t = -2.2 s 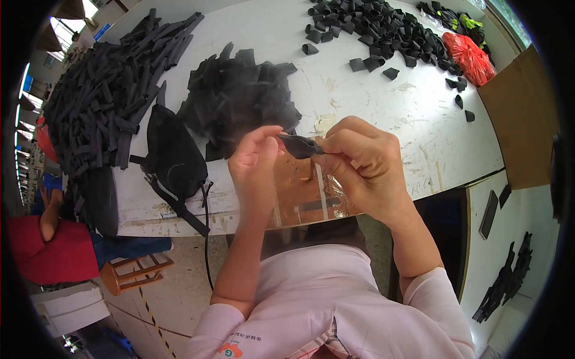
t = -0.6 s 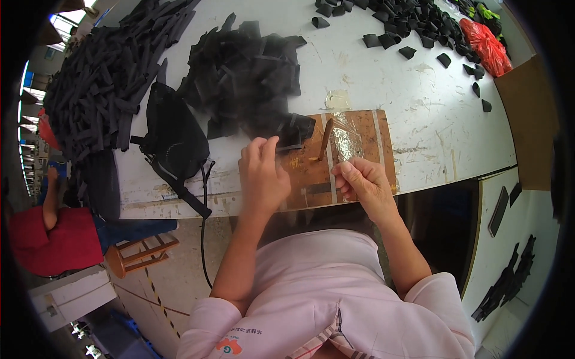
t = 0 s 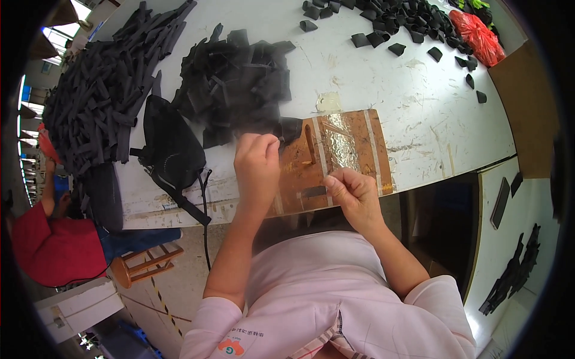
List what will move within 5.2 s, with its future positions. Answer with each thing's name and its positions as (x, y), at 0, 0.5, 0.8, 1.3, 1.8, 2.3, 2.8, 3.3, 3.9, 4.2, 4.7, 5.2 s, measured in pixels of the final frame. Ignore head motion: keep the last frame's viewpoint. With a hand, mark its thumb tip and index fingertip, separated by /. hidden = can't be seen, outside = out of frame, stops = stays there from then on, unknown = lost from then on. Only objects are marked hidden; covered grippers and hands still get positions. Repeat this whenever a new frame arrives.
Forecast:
small black fabric piece: (272, 137) (320, 171) (315, 179) (306, 142) (286, 135) (293, 133) hidden hidden hidden hidden hidden hidden
small black fabric piece: hidden hidden hidden hidden hidden hidden (289, 128) (306, 170) (326, 179) (319, 172) (319, 170) (305, 141)
left hand: (275, 147)/(274, 145) (306, 172)/(299, 163) (301, 172)/(300, 160) (290, 140)/(293, 116) (249, 132)/(259, 120) (288, 136)/(290, 129) (283, 125)/(276, 122) (285, 169)/(281, 167) (306, 171)/(309, 169) (308, 176)/(307, 177) (305, 174)/(301, 162) (264, 149)/(280, 122)
right hand: (325, 182)/(326, 185) (325, 173)/(325, 167) (333, 167)/(327, 178) (314, 117)/(314, 142) (302, 153)/(314, 130) (314, 144)/(319, 142) (355, 143)/(340, 157) (306, 177)/(307, 170) (328, 164)/(322, 167) (334, 162)/(339, 157) (323, 170)/(328, 168) (318, 98)/(315, 137)

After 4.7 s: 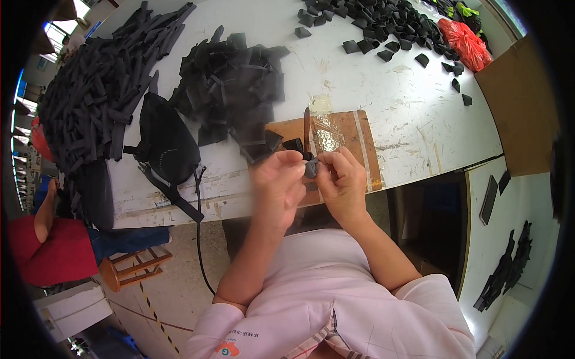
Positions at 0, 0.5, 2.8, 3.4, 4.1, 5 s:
small black fabric piece: (311, 167) (299, 135) (394, 62) stops
small black fabric piece: (293, 145) hidden (306, 170) (318, 196) (311, 172) (314, 124)
left hand: (298, 169)/(295, 157) (265, 135)/(281, 110) (301, 175)/(299, 171) (310, 187)/(313, 185) (304, 180)/(302, 162) (301, 120)/(300, 98)
right hand: (315, 166)/(320, 164) (315, 91)/(311, 126) (319, 175)/(319, 177) (320, 186)/(323, 185) (319, 169)/(317, 168) (316, 135)/(323, 110)

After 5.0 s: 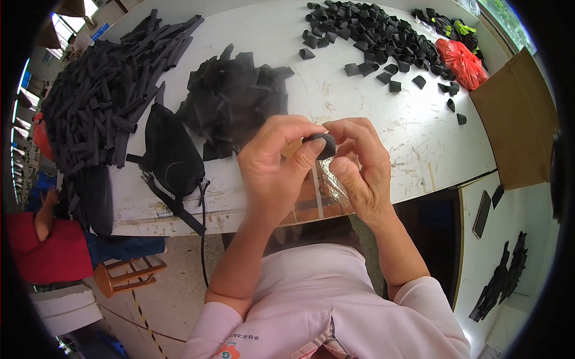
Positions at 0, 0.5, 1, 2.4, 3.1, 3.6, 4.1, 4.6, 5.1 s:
small black fabric piece: (321, 145) (291, 150) (405, 44) (410, 105) stops
small black fabric piece: hidden hidden hidden (306, 181) (307, 187) (308, 153) (296, 147) (306, 151) (304, 147)
left hand: (310, 142)/(310, 122) (271, 151)/(275, 140) (280, 154)/(273, 144) (302, 193)/(299, 193) (291, 184)/(288, 171) (295, 150)/(295, 129) (273, 143)/(276, 138) (275, 152)/(275, 146) (288, 149)/(290, 137)
right hand: (324, 157)/(329, 133) (311, 154)/(316, 147) (385, 97)/(367, 100) (312, 189)/(317, 181) (321, 176)/(315, 189) (316, 130)/(314, 155) (304, 167)/(315, 144) (327, 169)/(327, 166) (311, 159)/(315, 148)

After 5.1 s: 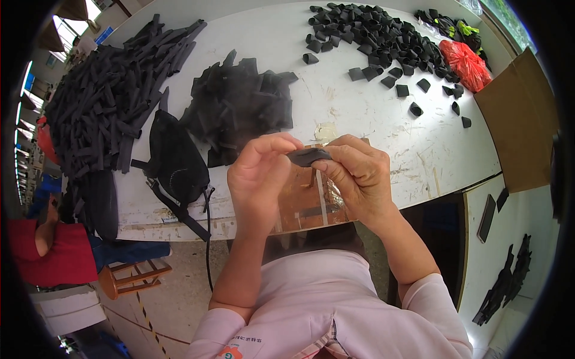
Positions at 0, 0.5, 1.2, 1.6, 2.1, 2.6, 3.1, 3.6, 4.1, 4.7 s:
small black fabric piece: (308, 157) (304, 157) (337, 126) hidden hidden hidden hidden hidden hidden hidden
small black fabric piece: hidden hidden hidden hidden (304, 189) (265, 185) (287, 202) (310, 198) (316, 159) (300, 159)
small black fabric piece: hidden hidden hidden hidden (315, 206) (292, 191) (296, 188) stops
left hand: (292, 159)/(294, 147) (305, 156)/(307, 149) (260, 156)/(259, 145) (264, 181)/(261, 175) (284, 198)/(292, 190) (260, 196)/(259, 196) (283, 209)/(282, 203) (292, 193)/(294, 180) (304, 155)/(294, 128) (270, 158)/(279, 152)
right hand: (315, 168)/(319, 157) (312, 169)/(316, 154) (357, 118)/(340, 126) (315, 195)/(312, 202) (316, 183)/(310, 191) (292, 197)/(298, 184) (293, 204)/(297, 200) (326, 184)/(322, 202) (325, 142)/(322, 155) (318, 167)/(322, 159)

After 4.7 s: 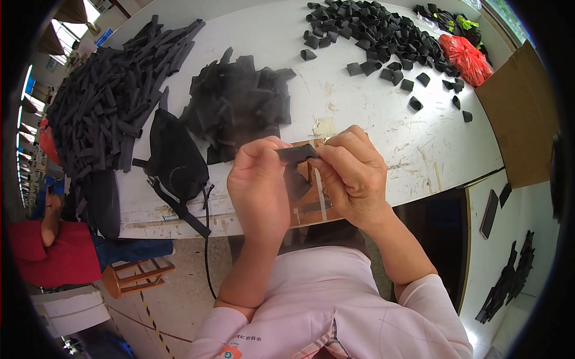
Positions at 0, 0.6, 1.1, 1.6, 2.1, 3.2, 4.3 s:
small black fabric piece: (297, 153) (395, 86) stops
small black fabric piece: (284, 168) (284, 168) (299, 183) (307, 196) (306, 183) (318, 154) (385, 87)
small black fabric piece: (297, 184) (301, 184) (300, 211) (300, 211) hidden hidden (302, 206)
left hand: (266, 152)/(275, 145) (291, 183)/(284, 174) (288, 181)/(290, 175) (300, 200)/(300, 196) (296, 187)/(295, 183) (307, 147)/(301, 122) (292, 195)/(287, 186)
right hand: (314, 161)/(318, 152) (334, 175)/(330, 179) (309, 193)/(305, 185) (313, 192)/(311, 187) (313, 190)/(317, 184) (322, 150)/(328, 136) (351, 149)/(348, 151)

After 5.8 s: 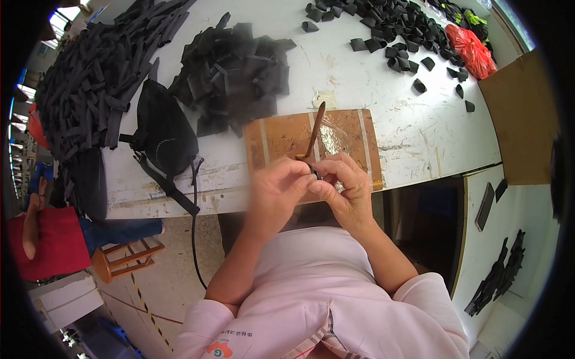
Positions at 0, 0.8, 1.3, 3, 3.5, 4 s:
small black fabric piece: (314, 172) (312, 160) (313, 122) hidden hidden hidden
left hand: (306, 173)/(304, 173) (293, 155)/(292, 145) (296, 113)/(283, 85) (278, 98)/(273, 97) (277, 117)/(273, 116) (282, 118)/(276, 118)
right hand: (310, 188)/(317, 173) (327, 144)/(324, 161) (322, 101)/(316, 121) unknown

